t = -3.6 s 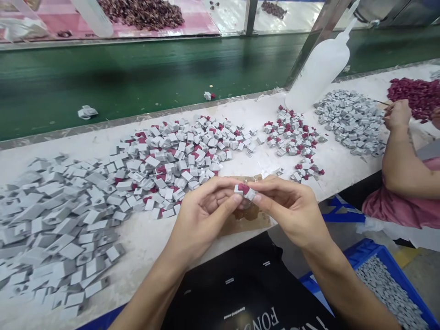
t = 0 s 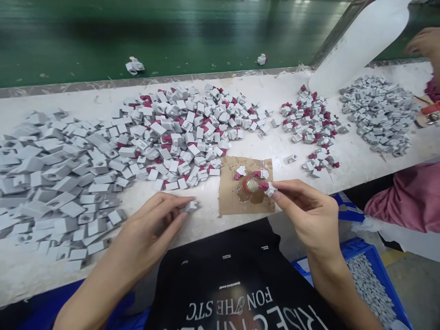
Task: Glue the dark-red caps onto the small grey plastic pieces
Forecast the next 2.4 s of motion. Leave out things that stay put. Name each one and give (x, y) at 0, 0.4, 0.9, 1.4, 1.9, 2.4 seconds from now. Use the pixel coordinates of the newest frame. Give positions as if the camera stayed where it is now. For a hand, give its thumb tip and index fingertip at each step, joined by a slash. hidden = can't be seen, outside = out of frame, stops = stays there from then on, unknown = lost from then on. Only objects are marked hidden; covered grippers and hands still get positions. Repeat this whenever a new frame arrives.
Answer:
small grey plastic block: (191, 206) (201, 208) (244, 174) (242, 169) (180, 53) hidden
grey piece with dark-red cap: (267, 188) (286, 178) (264, 176) (254, 171) (188, 53) hidden
grey piece with dark-red cap: (261, 60) (261, 60) (261, 60) (261, 60) (212, 57) (234, 44)
left hand: (188, 213)/(195, 202) (206, 213)/(205, 204) (255, 178)/(252, 171) (250, 174)/(253, 169) (186, 64)/(180, 60) unknown
right hand: (271, 191)/(273, 185) (289, 182)/(286, 174) (268, 179)/(268, 169) (253, 176)/(252, 166) (215, 61)/(202, 44) (225, 32)/(228, 46)

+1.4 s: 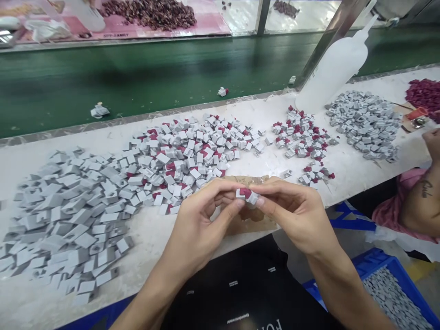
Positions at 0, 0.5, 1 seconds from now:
small grey plastic block: (240, 193) (182, 96) hidden
grey piece with dark-red cap: (250, 195) (189, 95) hidden
grey piece with dark-red cap: (223, 92) (209, 92) (225, 84)
left hand: (247, 198)/(250, 192) (188, 103)/(182, 101) unknown
right hand: (250, 200)/(248, 191) (212, 96)/(200, 83) (218, 79)/(221, 87)

